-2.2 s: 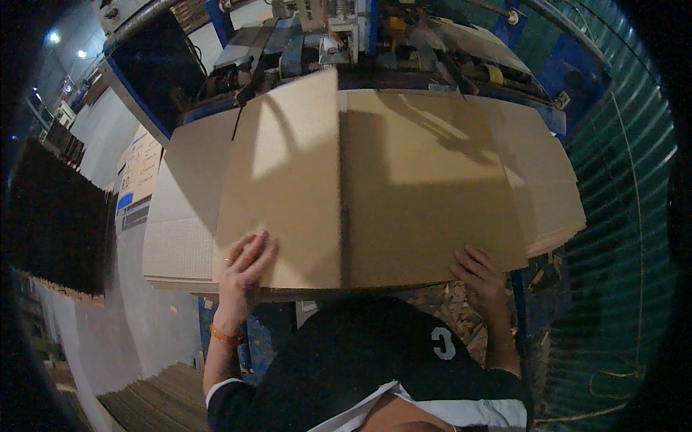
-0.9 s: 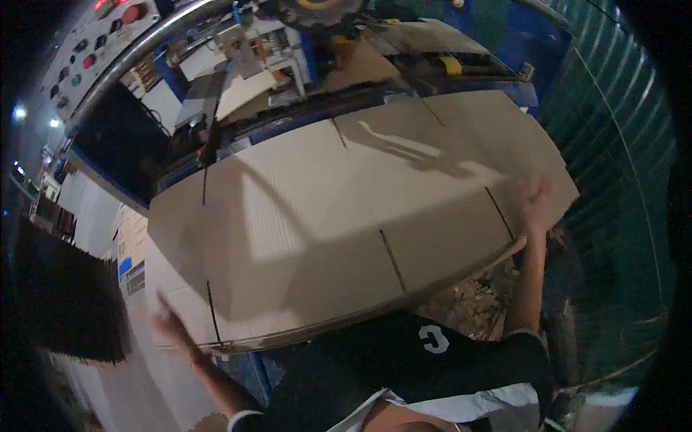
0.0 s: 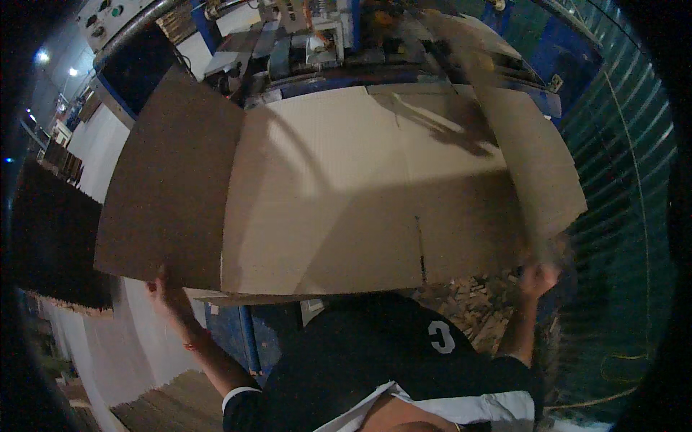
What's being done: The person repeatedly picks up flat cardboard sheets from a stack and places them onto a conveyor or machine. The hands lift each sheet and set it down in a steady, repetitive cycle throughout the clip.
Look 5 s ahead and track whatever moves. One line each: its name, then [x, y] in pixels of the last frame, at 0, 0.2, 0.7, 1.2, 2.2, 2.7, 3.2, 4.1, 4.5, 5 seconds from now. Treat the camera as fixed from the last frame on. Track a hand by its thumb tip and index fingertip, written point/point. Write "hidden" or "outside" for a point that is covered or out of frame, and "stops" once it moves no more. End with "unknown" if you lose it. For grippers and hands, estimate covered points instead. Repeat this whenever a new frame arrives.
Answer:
flat brown cardboard sheet: [351, 192] [357, 192] [355, 155] [349, 82] hidden hidden hidden hidden hidden hidden
flat brown cardboard sheet: hidden [536, 168] [536, 168] [536, 168] [340, 173] [353, 193] [359, 170] [330, 51] [330, 51] hidden
flat brown cardboard sheet: hidden hidden hidden hidden hidden [534, 165] [534, 165] [534, 165] [338, 182] [344, 182]
left hand: [162, 272]/[153, 261] [246, 280]/[238, 249] [270, 239]/[283, 210] [275, 123]/[278, 97] [124, 267]/[120, 263] [234, 274]/[223, 251] [281, 256]/[295, 230] [217, 198]/[187, 184] [175, 263]/[154, 271] [146, 249]/[144, 244]
right hand: [530, 242]/[539, 224] [466, 274]/[460, 255] [455, 234]/[447, 206] [426, 125]/[426, 107] [578, 190]/[585, 188] [483, 272]/[480, 263] [461, 247]/[453, 226] [509, 169]/[515, 152] [538, 200]/[553, 195] [584, 192]/[596, 181]

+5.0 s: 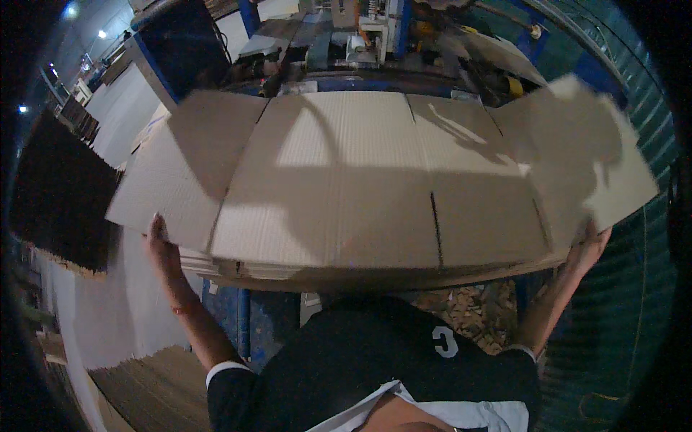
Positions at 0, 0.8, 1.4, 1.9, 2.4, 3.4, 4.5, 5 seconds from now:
flat brown cardboard sheet: [373, 178] [381, 165] [383, 86] [418, 44] hidden hidden hidden hidden
flat brown cardboard sheet: hidden [551, 190] [551, 190] [394, 182] [391, 170] [388, 154] [407, 153] [415, 153]
left hand: [156, 216]/[155, 210] [290, 231]/[307, 207] [310, 115]/[306, 84] [182, 242]/[159, 244] [148, 225]/[149, 212] [287, 220]/[301, 190] [363, 257]/[358, 213] [353, 140]/[362, 145]
right hand: [593, 223]/[605, 215] [478, 250]/[476, 224] [460, 144]/[460, 126] [547, 234]/[564, 233] [590, 204]/[597, 200] [478, 235]/[476, 213] [502, 139]/[504, 138] [494, 133]/[489, 132]

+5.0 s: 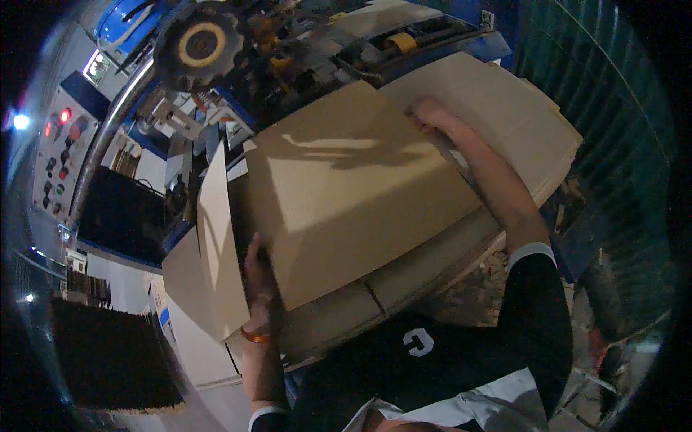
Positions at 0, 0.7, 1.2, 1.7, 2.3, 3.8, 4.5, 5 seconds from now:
flat brown cardboard sheet: [324, 205] [328, 202] [297, 227] [290, 218] [280, 187] hidden hidden hidden
flat brown cardboard sheet: [362, 297] [362, 297] [362, 297] [362, 297] [362, 297] [282, 271] [311, 240] [287, 158]
left hand: [260, 237]/[275, 229] [277, 237]/[286, 239] [284, 358]/[260, 339] [269, 317]/[246, 289] [238, 243]/[231, 220] [175, 355]/[172, 351] [275, 339]/[276, 317] [236, 232]/[223, 208]
right hand: [407, 110]/[404, 111] [386, 109]/[382, 125] [474, 155]/[477, 126] [459, 221]/[441, 181] [419, 159]/[414, 135] [571, 157]/[578, 136] [447, 267]/[434, 260] [379, 169]/[367, 145]

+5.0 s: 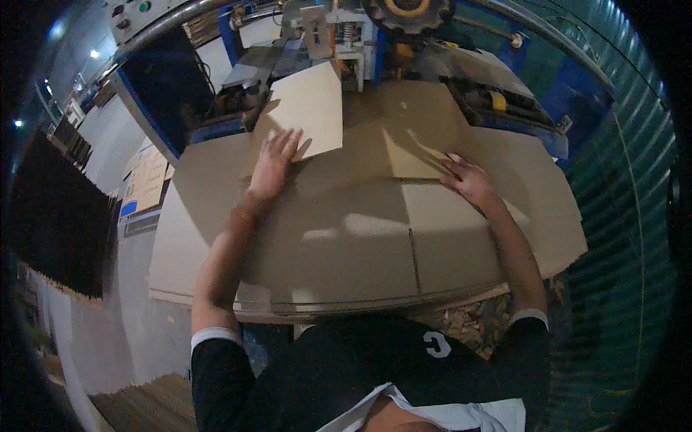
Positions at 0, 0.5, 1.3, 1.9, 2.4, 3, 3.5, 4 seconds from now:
flat brown cardboard sheet: [362, 130] [397, 78] hidden hidden hidden hidden hidden hidden
flat brown cardboard sheet: [362, 227] [377, 213] [375, 213] [370, 219] [364, 175] [360, 122] [410, 79] hidden
flat brown cardboard sheet: hidden hidden hidden [543, 218] [543, 218] [543, 218] [403, 209] [366, 207]
left hand: [293, 162]/[300, 132] [168, 269]/[151, 270] [153, 258]/[157, 249] [272, 292]/[289, 268] [263, 236]/[276, 208] [291, 165]/[284, 129] [165, 259]/[147, 265] [107, 240]/[88, 229]
right hand: [444, 184]/[444, 160] [540, 241]/[555, 239] [592, 220]/[606, 202] [458, 303]/[448, 288] [452, 265]/[448, 223] [438, 172]/[440, 150] [534, 245]/[555, 247] [556, 232]/[566, 231]

